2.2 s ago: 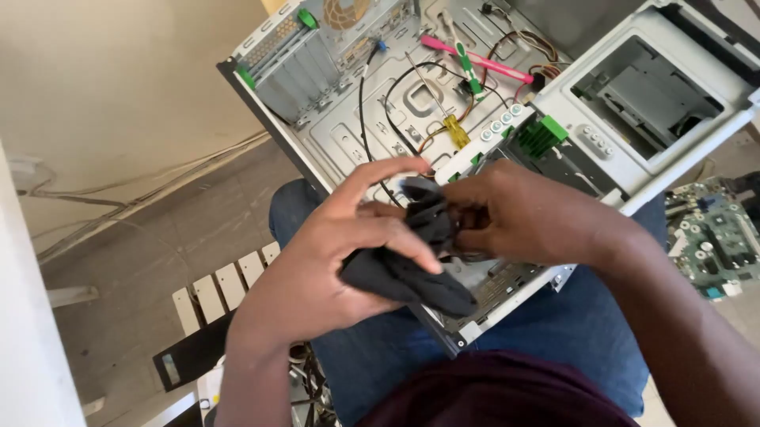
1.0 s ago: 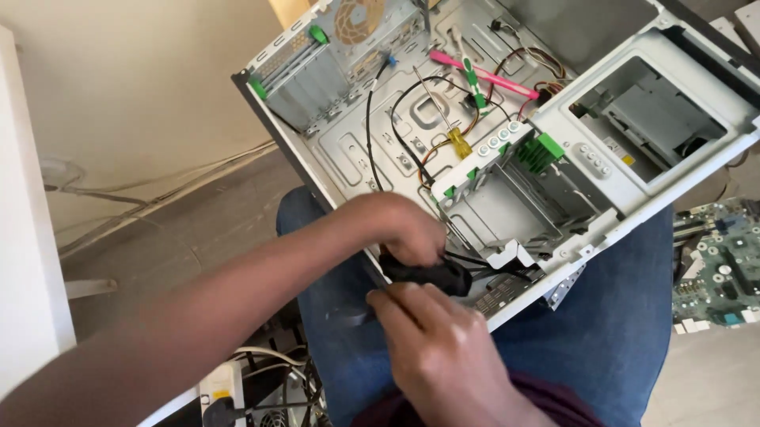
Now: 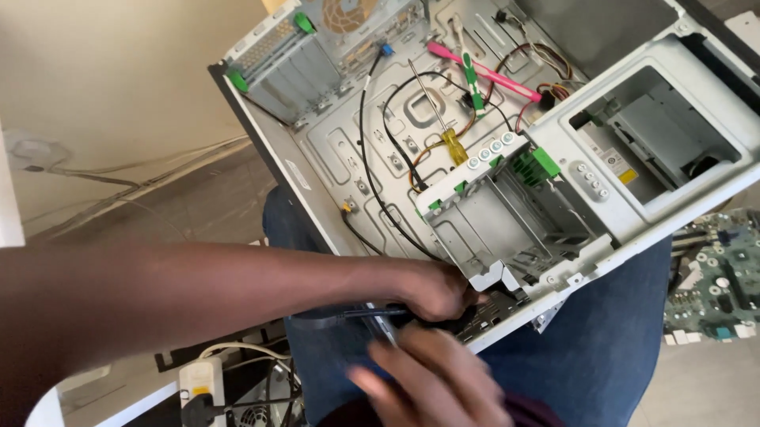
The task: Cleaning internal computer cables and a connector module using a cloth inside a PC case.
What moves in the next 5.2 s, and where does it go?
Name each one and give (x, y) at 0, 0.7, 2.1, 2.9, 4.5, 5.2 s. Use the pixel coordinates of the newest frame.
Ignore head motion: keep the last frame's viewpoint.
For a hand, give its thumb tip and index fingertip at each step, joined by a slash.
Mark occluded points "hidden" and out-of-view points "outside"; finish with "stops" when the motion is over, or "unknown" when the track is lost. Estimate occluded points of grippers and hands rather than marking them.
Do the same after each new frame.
black cloth: (445, 320) (431, 334) (392, 273) (424, 319) hidden hidden
black cable with black connector: (354, 313) (340, 311) (348, 279) (325, 240) (323, 253) hidden
left hand: (455, 306)/(487, 299) (431, 309)/(457, 310) (421, 323)/(432, 329) (455, 296)/(443, 285) (438, 316)/(442, 318) (405, 298)/(456, 295)
right hand: (352, 362)/(377, 345) (559, 280)/(558, 286) (561, 286)/(566, 288) (563, 279)/(560, 276) (541, 284)/(541, 305) (546, 287)/(553, 314)

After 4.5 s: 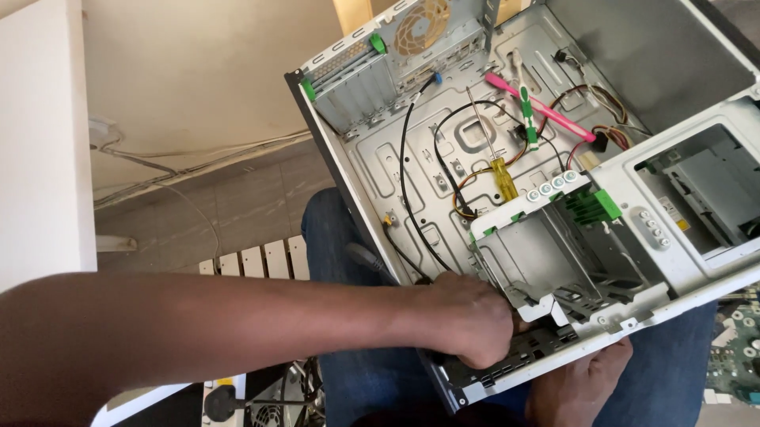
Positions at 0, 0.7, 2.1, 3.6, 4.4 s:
black cloth: hidden hidden (428, 241) (627, 256) (602, 302)
black cable with black connector: (368, 260) hidden (471, 295) (448, 332) (430, 234)
left hand: (476, 336)/(476, 339) (445, 314)/(491, 318) (431, 212)/(406, 223) (453, 286)/(453, 279) (446, 320)/(476, 282)
right hand: (579, 318)/(577, 339) (585, 322)/(589, 349) (606, 328)/(598, 325) (631, 265)/(656, 250) (564, 341)/(651, 300)

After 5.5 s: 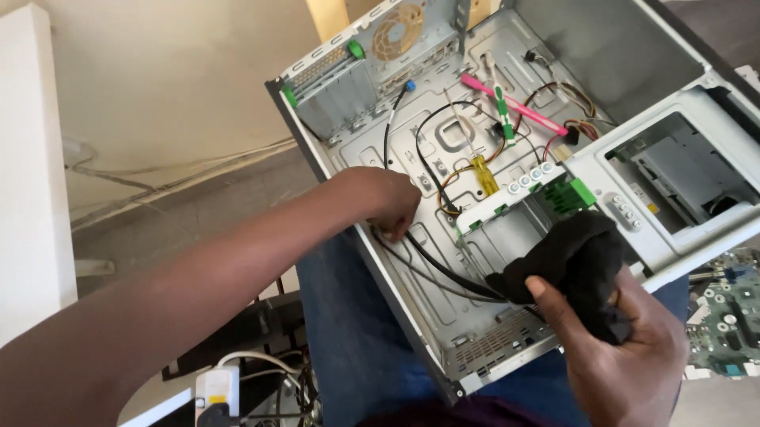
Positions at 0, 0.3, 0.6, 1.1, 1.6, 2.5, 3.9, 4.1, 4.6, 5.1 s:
black cloth: (572, 268) (574, 266) (572, 266) (578, 270) (562, 250) (518, 330) (476, 324) (475, 322) (473, 321) (480, 331)
dark cable with yellow connector: (410, 266) (405, 261) (406, 262) (416, 257) (452, 294) (488, 337) (366, 334) (381, 332) (370, 314) (415, 322)
left hand: (381, 230)/(389, 240) (371, 220)/(367, 210) (373, 226)/(367, 218) (389, 214)/(379, 205) (422, 283)/(422, 277) (462, 347)/(506, 288) (474, 308)/(479, 312) (495, 307)/(488, 320) (496, 314)/(478, 323) (490, 317)/(463, 325)
right hand: (536, 281)/(565, 271) (531, 279)/(569, 317) (533, 277)/(555, 290) (539, 281)/(578, 311) (559, 288)/(579, 331) (494, 350)/(541, 359) (372, 360)/(364, 332) (373, 359)/(365, 324) (360, 353)/(362, 308) (350, 346)/(356, 310)

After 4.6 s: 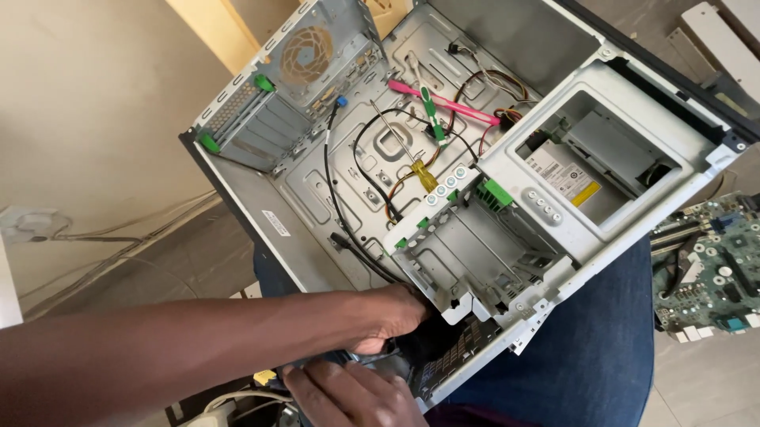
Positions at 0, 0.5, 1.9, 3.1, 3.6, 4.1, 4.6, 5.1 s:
black cloth: (425, 342) (452, 340) (363, 347) hidden (309, 265) (313, 263) (318, 261) (318, 269)
dark cable with yellow connector: (273, 380) (355, 359) (252, 290) (300, 276) (363, 305) (263, 294) (358, 293) (296, 280)
left hand: (447, 330)/(431, 342) (458, 325)/(437, 335) (364, 341)/(339, 341) (402, 332)/(391, 322) (292, 293)/(294, 268) (386, 328)/(380, 308) (298, 252)/(324, 241) (399, 322)/(395, 316)
right hand: (274, 418)/(282, 364) (282, 402)/(284, 363) (409, 349)/(410, 327) (439, 340)/(420, 313) (431, 338)/(421, 327) (442, 340)/(417, 307) (432, 339)/(420, 317) (429, 336)/(427, 322)

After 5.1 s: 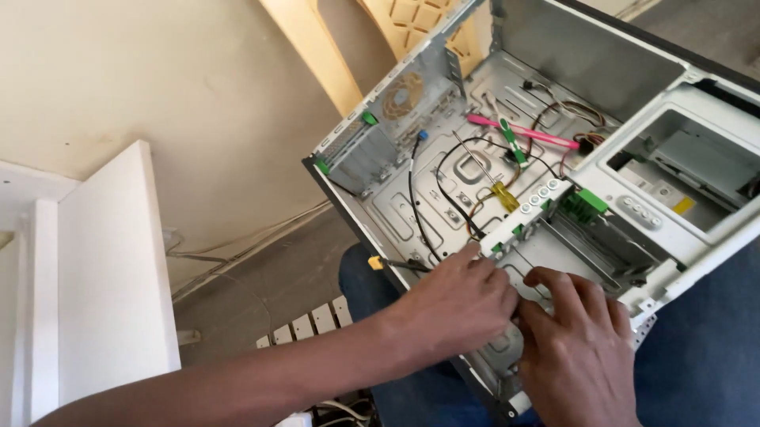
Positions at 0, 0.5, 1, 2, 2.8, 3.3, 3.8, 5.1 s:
black cloth: (420, 252) (422, 258) (423, 264) hidden (384, 241) (514, 330) hidden hidden
dark cable with yellow connector: (398, 264) (375, 262) (458, 295) (457, 292) (504, 230) (473, 239) (446, 291) (494, 311)
left hand: (494, 301)/(489, 296) (461, 304)/(469, 286) (426, 269)/(420, 258) (424, 281)/(419, 269) (344, 237)/(389, 240) (490, 330)/(524, 303) (534, 326)/(550, 331) (515, 332)/(516, 329)
right hand: (520, 320)/(516, 309) (521, 317)/(512, 302) (520, 316)/(510, 303) (507, 314)/(505, 305) (504, 297)/(511, 300) (476, 275)/(503, 290) (439, 315)/(485, 326) (477, 340)/(489, 324)

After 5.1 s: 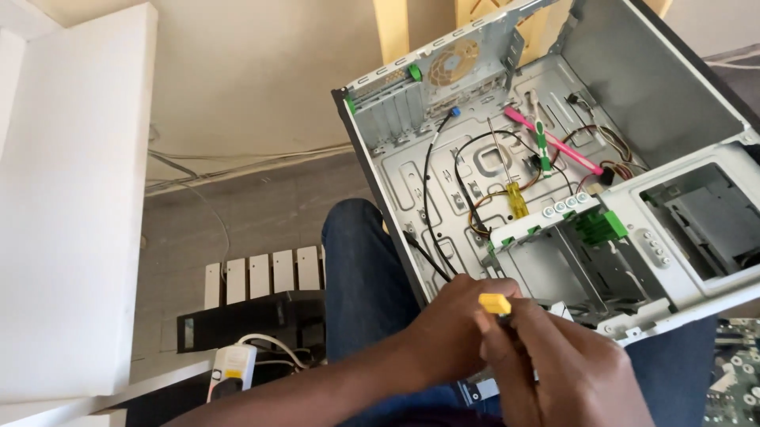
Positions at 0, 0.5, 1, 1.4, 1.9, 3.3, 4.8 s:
black cloth: hidden hidden (511, 337) (471, 297) (469, 282) (469, 267) (600, 309)
dark cable with yellow connector: (499, 307) (525, 310) (543, 296) (479, 302) (445, 259) (487, 258) (559, 301)
left hand: (506, 333)/(508, 330) (538, 333)/(518, 319) (518, 356)/(514, 310) (479, 337)/(446, 284) (455, 288)/(393, 256) (455, 275)/(464, 237) (564, 311)/(561, 281)
right hand: (484, 330)/(496, 318) (502, 323)/(528, 366) (524, 312)/(548, 343) (478, 315)/(477, 309) (521, 296)/(502, 276) (485, 295)/(490, 281) (562, 324)/(583, 314)

